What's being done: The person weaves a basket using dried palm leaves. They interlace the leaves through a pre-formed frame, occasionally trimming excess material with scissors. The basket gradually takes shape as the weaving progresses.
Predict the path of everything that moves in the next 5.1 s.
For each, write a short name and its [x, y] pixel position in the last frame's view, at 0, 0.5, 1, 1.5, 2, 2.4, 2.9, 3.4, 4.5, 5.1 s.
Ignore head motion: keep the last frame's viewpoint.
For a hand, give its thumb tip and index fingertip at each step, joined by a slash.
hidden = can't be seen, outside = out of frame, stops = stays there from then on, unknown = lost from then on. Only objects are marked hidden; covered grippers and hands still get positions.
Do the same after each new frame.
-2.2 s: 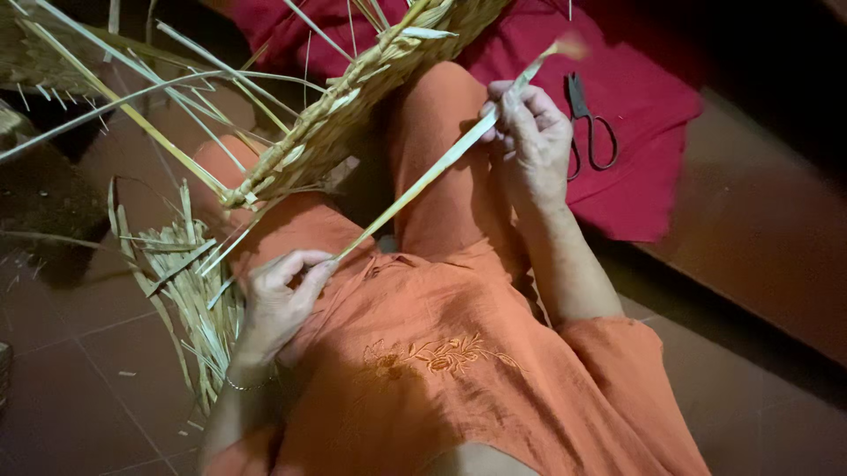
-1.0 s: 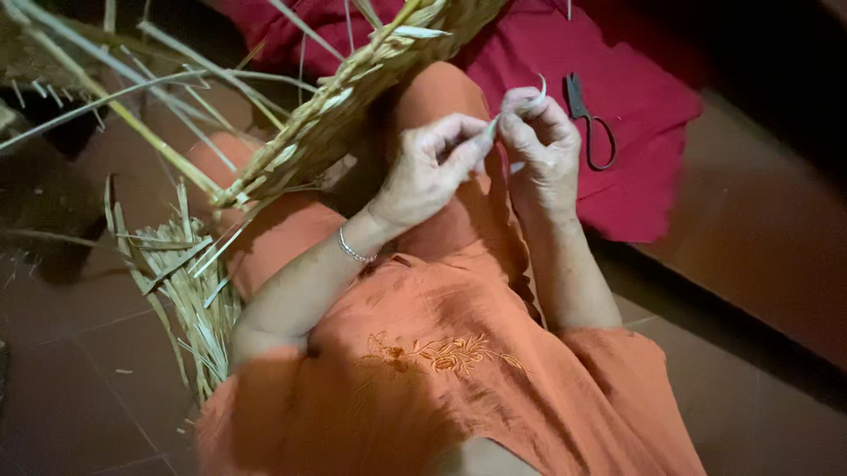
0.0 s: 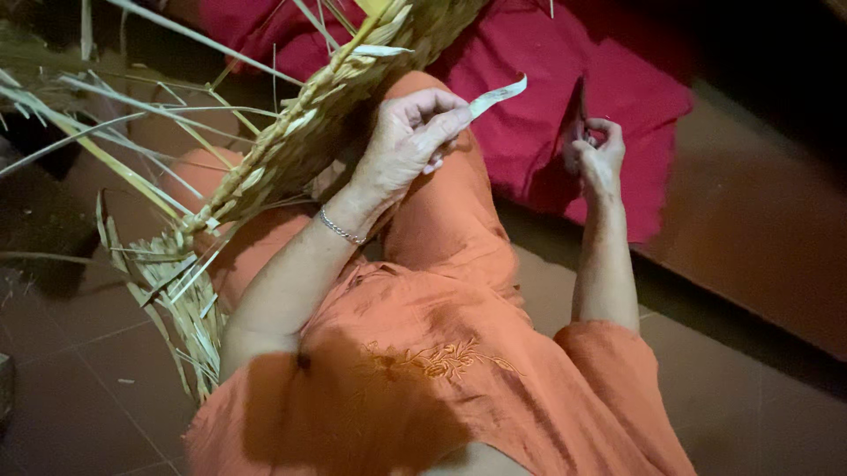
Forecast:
black metal scissors: [581, 122] [491, 225] [442, 267] [525, 215] [535, 188] [501, 196] stops
long dried palm leaf strip: [479, 104] [452, 154] [422, 213] [462, 226] [413, 213] [380, 196] [359, 116] [369, 236] [462, 174] [485, 276]
partly woven basket: [331, 90] [331, 90] [331, 90] [331, 90] [331, 90] [331, 90] [351, 105] [347, 105] [417, 150] [392, 204]
left hand: [466, 112]/[469, 117] [435, 164]/[438, 163] [416, 216]/[418, 215] [453, 231]/[453, 230] [413, 220]/[410, 216] [373, 210]/[362, 206] [308, 105]/[319, 88] [316, 114]/[331, 96] [399, 121]/[401, 125] [397, 200]/[382, 178]
right hand: [578, 125]/[588, 103] [494, 255]/[472, 194] [432, 283]/[430, 235] [507, 222]/[516, 205] [525, 180]/[537, 161] [388, 199]/[389, 184] [375, 125]/[380, 116] [351, 123]/[326, 114] [478, 175]/[478, 157] [485, 293]/[483, 264]

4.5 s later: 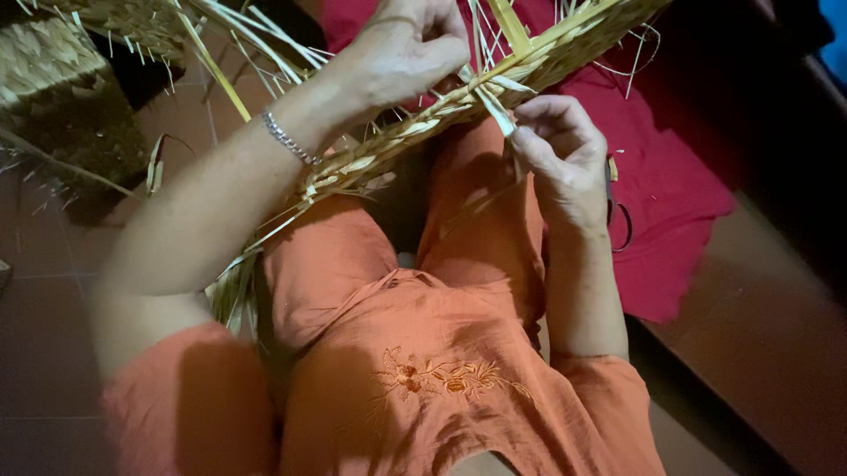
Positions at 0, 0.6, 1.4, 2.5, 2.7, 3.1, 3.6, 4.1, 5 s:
long dried palm leaf strip: [506, 127] [501, 232] [553, 87] [544, 180] [473, 145] [452, 171] [429, 181] [421, 166] [401, 156]
partly woven basket: [463, 102] [422, 142] [437, 129] [391, 163] [391, 155] [386, 152] [375, 165] [375, 171] [364, 153]
left hand: [461, 50]/[460, 58] [436, 125]/[427, 98] [445, 116]/[442, 95] [373, 122]/[399, 98] [398, 108]/[393, 109] [403, 100]/[407, 92] [390, 123]/[383, 111] [377, 103]/[388, 108] [386, 124]/[383, 118]
right hand: [522, 132]/[527, 114] [496, 251]/[502, 219] [577, 107]/[594, 99] [601, 192]/[553, 151] [486, 182]/[477, 222] [488, 134]/[435, 187] [384, 155]/[400, 151] [395, 160]/[410, 161] [377, 145]/[396, 148]

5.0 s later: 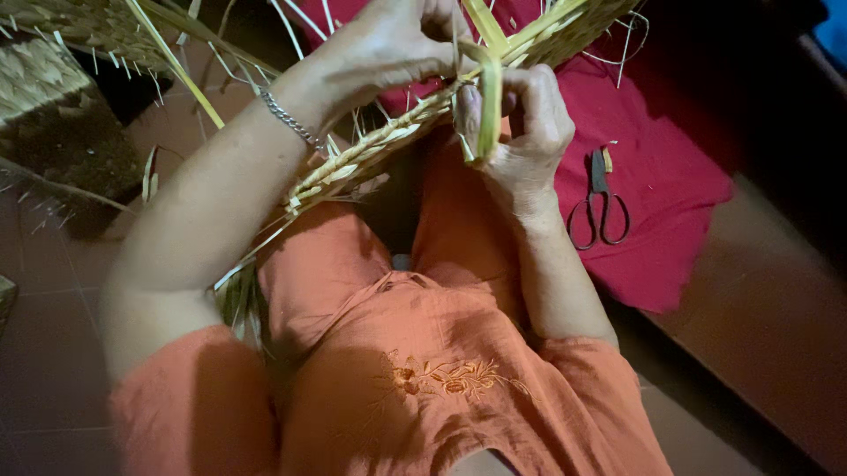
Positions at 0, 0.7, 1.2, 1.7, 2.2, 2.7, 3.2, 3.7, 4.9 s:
long dried palm leaf strip: [491, 99] [493, 105] [477, 82] [487, 86] [513, 124] [543, 131] [546, 139] [507, 154] [527, 151]
partly woven basket: [450, 99] [447, 111] [458, 96] [465, 116] [463, 133] [461, 141] [467, 147] [469, 163] [471, 188]
left hand: [473, 66]/[468, 61] [470, 74]/[467, 59] [464, 61]/[475, 66] [482, 78]/[494, 80] [483, 125]/[489, 106] [476, 126]/[464, 117] [458, 136]/[465, 127] [463, 154]/[463, 142] [471, 142]/[479, 124]
right hand: [470, 86]/[494, 86] [464, 94]/[495, 74] [478, 82]/[512, 65] [488, 105]/[522, 86] [496, 116]/[526, 108] [540, 171]/[551, 175] [593, 171]/[600, 173] [520, 163]/[529, 163] [571, 144]/[551, 184]

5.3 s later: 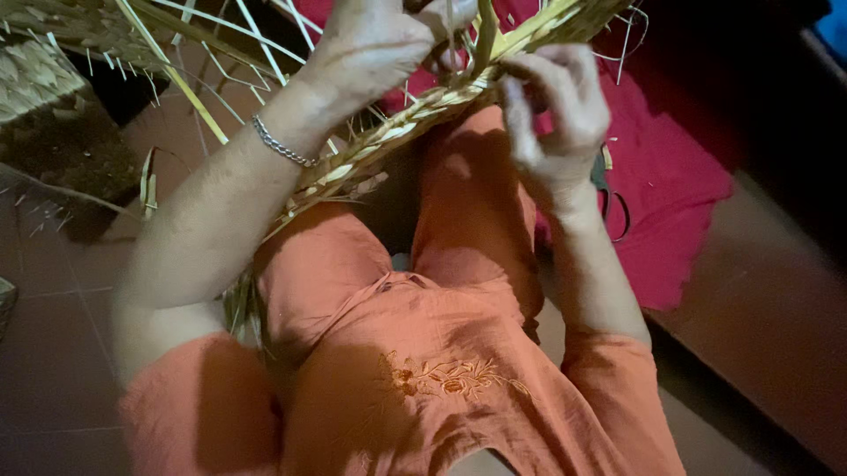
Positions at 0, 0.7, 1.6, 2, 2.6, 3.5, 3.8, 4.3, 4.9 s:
long dried palm leaf strip: [487, 33] [485, 51] [527, 87] [567, 119] [534, 110] [587, 116] [575, 95] [549, 88] [552, 105]
partly woven basket: [463, 90] [458, 104] [481, 98] [484, 104] [490, 116] [491, 142] [491, 142] [491, 142] [490, 154]
left hand: [468, 16]/[453, 31] [474, 66]/[469, 55] [496, 56]/[496, 42] [480, 78]/[495, 54] [492, 112]/[490, 87] [452, 117]/[481, 85] [497, 66]/[472, 66] [504, 73]/[501, 83] [520, 93]/[532, 109]
right hand: [510, 74]/[515, 51] [490, 86]/[497, 75] [565, 115]/[571, 115] [641, 158]/[642, 155] [549, 109]/[558, 108] [607, 116]/[591, 129] [595, 98]/[586, 132] [539, 126]/[550, 109] [523, 141]/[534, 118]

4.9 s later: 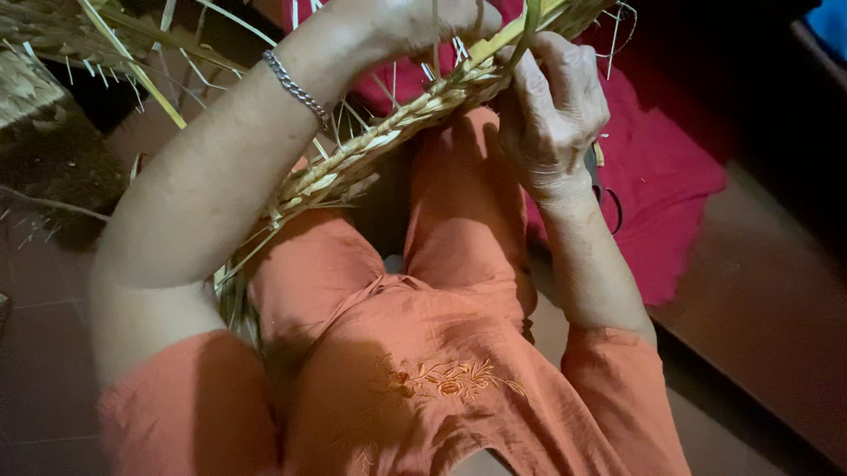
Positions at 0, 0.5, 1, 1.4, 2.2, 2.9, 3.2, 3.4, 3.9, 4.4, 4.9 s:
long dried palm leaf strip: [527, 29] [543, 20] [546, 33] [546, 23] outside [552, 42] [581, 37] [581, 37] [559, 26] [487, 128] [471, 142]
partly woven basket: [463, 82] [481, 72] [492, 81] [499, 74] [501, 48] [495, 25] [495, 25] [495, 25] outside [445, 76] [439, 93]
left hand: [496, 32]/[511, 51] [527, 40]/[536, 42] [527, 30]/[536, 33] [519, 20]/[523, 28] [516, 8]/[494, 21] outside [350, 234]/[334, 198] [339, 211]/[316, 189] [204, 59]/[220, 48] [203, 45]/[196, 59] [446, 54]/[437, 40]
right hand: [500, 77]/[508, 42] [537, 44]/[543, 31] [535, 48]/[551, 38] [537, 44]/[553, 29] [548, 22]/[557, 22] [588, 94]/[594, 77] outside unknown

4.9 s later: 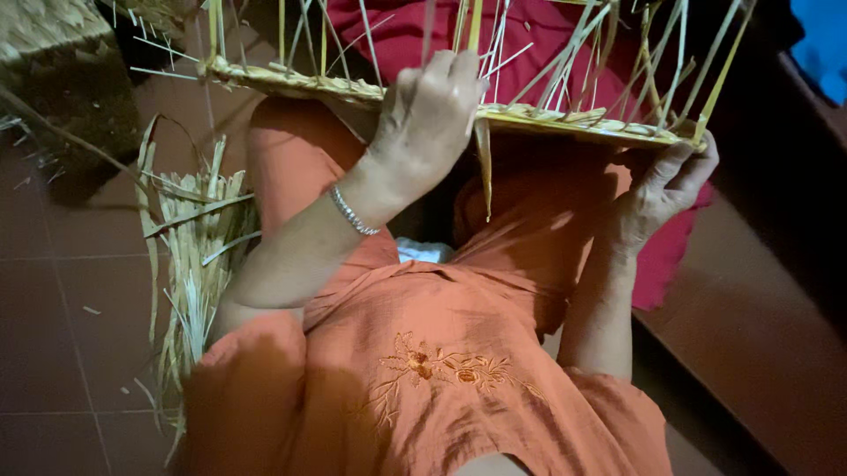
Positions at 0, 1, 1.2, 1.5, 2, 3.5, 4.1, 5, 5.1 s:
long dried palm leaf strip: [484, 165] [469, 174] [477, 157] [486, 158] [526, 193] [506, 93] [517, 87] [494, 160] [497, 161]
partly woven basket: [463, 115] [458, 124] [458, 112] [461, 124] [464, 130] [467, 134] [467, 129] [475, 136] [476, 135]
left hand: [476, 80]/[470, 66] [457, 85]/[449, 28] [440, 122]/[443, 88] [459, 125]/[464, 107] [456, 122]/[473, 97] [503, 94]/[508, 89] [492, 107]/[504, 106] [483, 140]/[506, 103] [486, 139]/[497, 111]
right hand: [686, 146]/[683, 127] [641, 185]/[680, 181] [503, 199]/[515, 177] [493, 172]/[498, 178] [536, 197]/[537, 179] [501, 161]/[506, 134] [493, 143]/[508, 127] [483, 209]/[498, 200] [492, 208]/[506, 198]

